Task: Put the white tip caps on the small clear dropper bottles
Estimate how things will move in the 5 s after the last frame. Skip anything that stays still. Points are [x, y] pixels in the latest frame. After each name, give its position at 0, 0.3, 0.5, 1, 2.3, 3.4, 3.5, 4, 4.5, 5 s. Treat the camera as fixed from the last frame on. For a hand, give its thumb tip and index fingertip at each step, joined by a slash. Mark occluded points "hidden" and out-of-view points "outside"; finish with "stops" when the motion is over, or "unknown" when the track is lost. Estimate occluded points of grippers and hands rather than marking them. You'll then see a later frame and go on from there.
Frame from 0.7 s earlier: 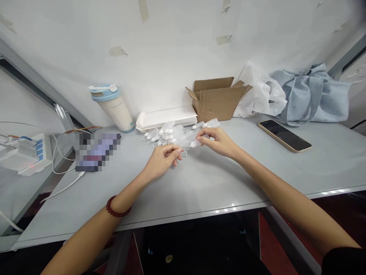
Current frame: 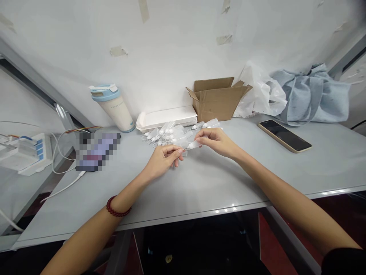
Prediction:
small clear dropper bottle: hidden hidden [215, 127] [215, 127] [215, 127] [213, 130] [213, 129] [203, 129] [194, 141] [194, 142]
left hand: [186, 149]/[184, 159] [187, 149]/[184, 160] [186, 149]/[184, 160] [184, 148]/[184, 157] [184, 153]/[184, 157] [167, 139]/[166, 136] [167, 139]/[166, 136] [170, 141]/[171, 139] [185, 150]/[186, 155] [185, 149]/[182, 158]
right hand: [197, 139]/[196, 144] [197, 139]/[196, 144] [195, 137]/[196, 144] [192, 141]/[189, 145] [191, 145]/[189, 148] [216, 133]/[213, 128] [216, 134]/[213, 129] [208, 127]/[206, 131] [196, 136]/[194, 141] [195, 138]/[193, 144]

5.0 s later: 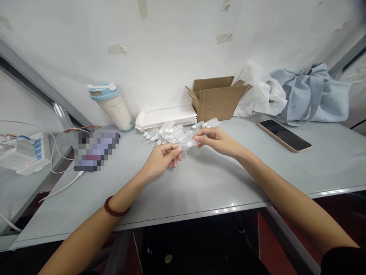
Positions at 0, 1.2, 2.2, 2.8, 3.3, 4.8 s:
small clear dropper bottle: [194, 142] [189, 145] [188, 147] [188, 145] [168, 138] hidden
small clear dropper bottle: [211, 123] [211, 123] [211, 123] [211, 123] [211, 123] [197, 129]
left hand: [184, 148]/[181, 157] [182, 149]/[180, 158] [183, 150]/[181, 157] [181, 148]/[180, 157] [171, 138]/[171, 144] [168, 139]/[169, 135]
right hand: [194, 138]/[193, 143] [191, 142]/[189, 146] [189, 145]/[187, 149] [189, 143]/[188, 147] [191, 140]/[188, 136] [201, 127]/[198, 130]

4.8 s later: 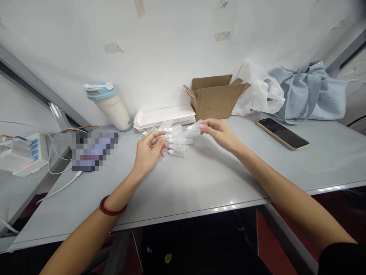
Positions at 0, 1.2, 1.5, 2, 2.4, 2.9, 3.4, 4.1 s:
small clear dropper bottle: [196, 128] [189, 139] [189, 139] [189, 139] [189, 140] [186, 142] [186, 144] [187, 141]
left hand: [166, 138]/[168, 135] [178, 146]/[179, 148] [178, 146]/[179, 149] [179, 146]/[179, 148] [179, 146]/[179, 148] [178, 147]/[179, 150] [179, 150]/[180, 153] [181, 151]/[182, 149]
right hand: [200, 126]/[197, 129] [193, 135]/[193, 140] [193, 135]/[194, 141] [192, 134]/[193, 140] [192, 135]/[198, 144] [190, 139]/[191, 147] [189, 141]/[187, 146] [190, 140]/[186, 142]

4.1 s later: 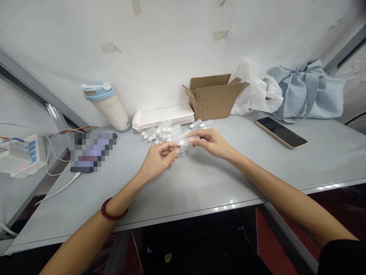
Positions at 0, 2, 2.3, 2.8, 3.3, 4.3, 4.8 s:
small clear dropper bottle: hidden [207, 128] [208, 129] [199, 126] [193, 141] [188, 143] [187, 146]
left hand: [180, 151]/[181, 149] [160, 140]/[161, 133] [160, 140]/[161, 133] [165, 139]/[167, 136] [176, 145]/[179, 149] [179, 149]/[181, 154] [180, 153]/[180, 160]
right hand: [189, 140]/[184, 141] [207, 132]/[203, 123] [208, 132]/[205, 128] [202, 126]/[202, 129] [192, 136]/[193, 143] [189, 140]/[189, 145] [187, 144]/[188, 149]

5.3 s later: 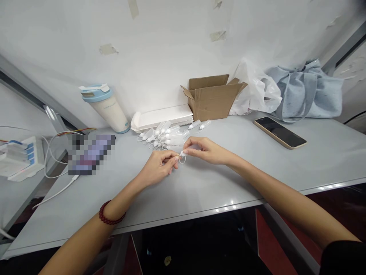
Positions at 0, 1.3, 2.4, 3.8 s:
small clear dropper bottle: [205, 124] [205, 124] [204, 125] [194, 146]
left hand: [179, 158]/[178, 167] [180, 155]/[179, 163] [162, 139]/[157, 129] [181, 152]/[181, 157]
right hand: [184, 151]/[185, 153] [186, 147]/[188, 150] [208, 130]/[200, 122] [191, 142]/[187, 140]

